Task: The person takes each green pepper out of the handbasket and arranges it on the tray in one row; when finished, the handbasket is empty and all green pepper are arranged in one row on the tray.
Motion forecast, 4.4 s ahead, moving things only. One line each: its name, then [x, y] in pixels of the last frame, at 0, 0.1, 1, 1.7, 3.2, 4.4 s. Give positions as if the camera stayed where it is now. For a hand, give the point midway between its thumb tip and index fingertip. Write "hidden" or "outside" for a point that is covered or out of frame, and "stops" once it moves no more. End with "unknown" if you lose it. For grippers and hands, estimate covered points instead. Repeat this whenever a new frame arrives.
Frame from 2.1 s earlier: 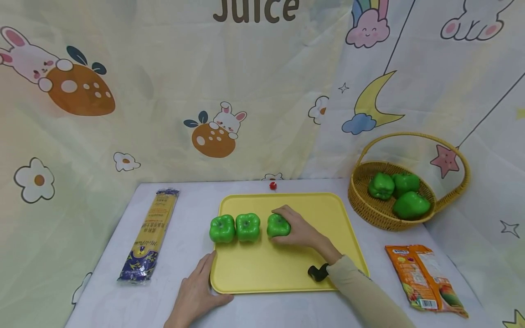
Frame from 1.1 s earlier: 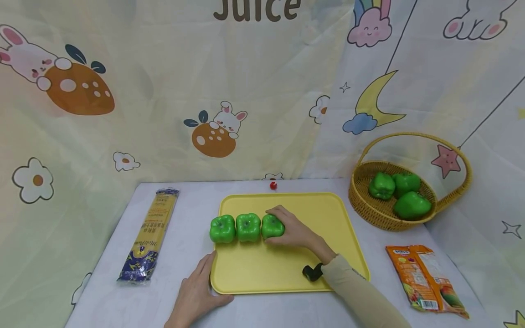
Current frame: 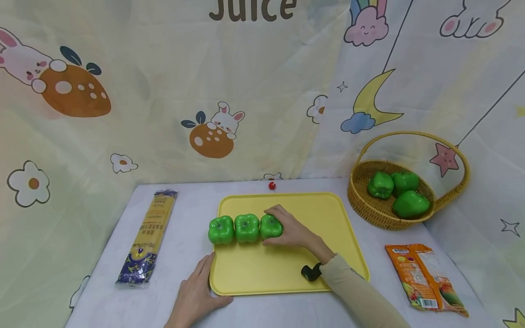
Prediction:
right hand: [265, 229] [265, 229] [280, 214] [321, 201] [401, 185] [406, 194]

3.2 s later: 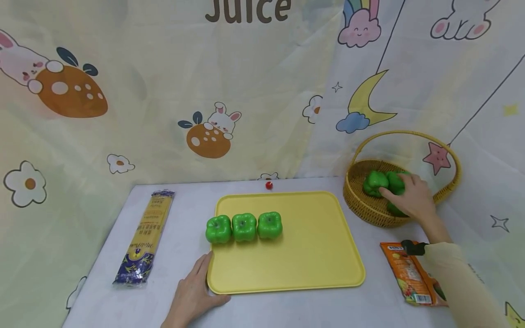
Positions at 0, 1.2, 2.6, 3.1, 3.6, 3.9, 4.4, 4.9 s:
green bell pepper: [400, 206] [400, 203] [399, 200] [387, 189] [380, 188] [373, 190] [359, 193] [343, 202]
right hand: [395, 183] [401, 192] [397, 192] [387, 183] [375, 182] [366, 185] [354, 190] [339, 200]

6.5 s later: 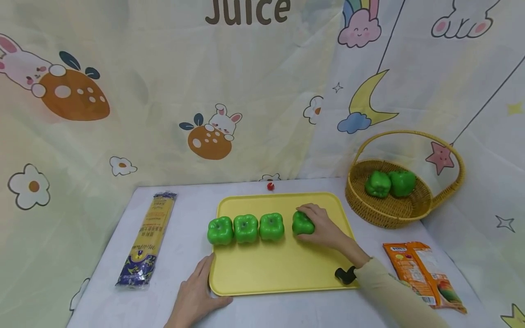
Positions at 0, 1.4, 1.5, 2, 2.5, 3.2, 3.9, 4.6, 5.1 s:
right hand: [299, 225] [291, 228] [291, 229] [295, 226] [305, 227] [325, 212] [351, 182] [376, 164] [395, 156]

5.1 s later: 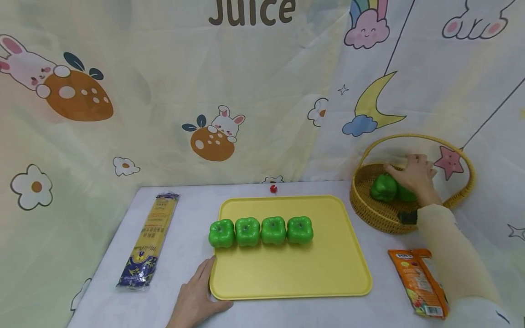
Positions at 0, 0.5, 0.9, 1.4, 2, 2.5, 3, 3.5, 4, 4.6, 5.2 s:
green bell pepper: [407, 190] [407, 190] [407, 190] [407, 188] [407, 187] [407, 185] [407, 181] [412, 177] [409, 176] [396, 181] [373, 198]
right hand: [401, 159] [408, 161] [404, 166] [403, 170] [406, 174] [407, 173] [410, 167] [414, 165] [408, 164] [395, 171] [372, 193]

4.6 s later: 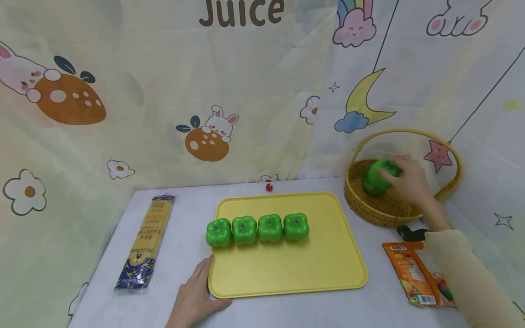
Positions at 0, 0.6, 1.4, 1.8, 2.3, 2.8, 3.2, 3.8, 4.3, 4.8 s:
green bell pepper: [384, 174] [361, 192] [337, 211] [331, 219] [325, 226] stops
right hand: [386, 166] [364, 188] [339, 210] [331, 219] [325, 225] [323, 228] [321, 227] [320, 227] [321, 225] [338, 204]

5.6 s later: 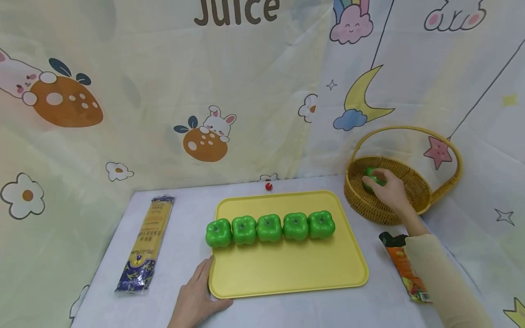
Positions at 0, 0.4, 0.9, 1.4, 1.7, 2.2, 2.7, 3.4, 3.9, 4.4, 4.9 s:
green bell pepper: [373, 179] [373, 179] [373, 180] [373, 180] [373, 180] [374, 181] [379, 183] [378, 182] [375, 181] [371, 186] [362, 201]
right hand: [371, 175] [381, 166] [381, 161] [381, 165] [381, 171] [383, 174] [383, 173] [379, 174] [375, 173] [371, 179] [360, 197]

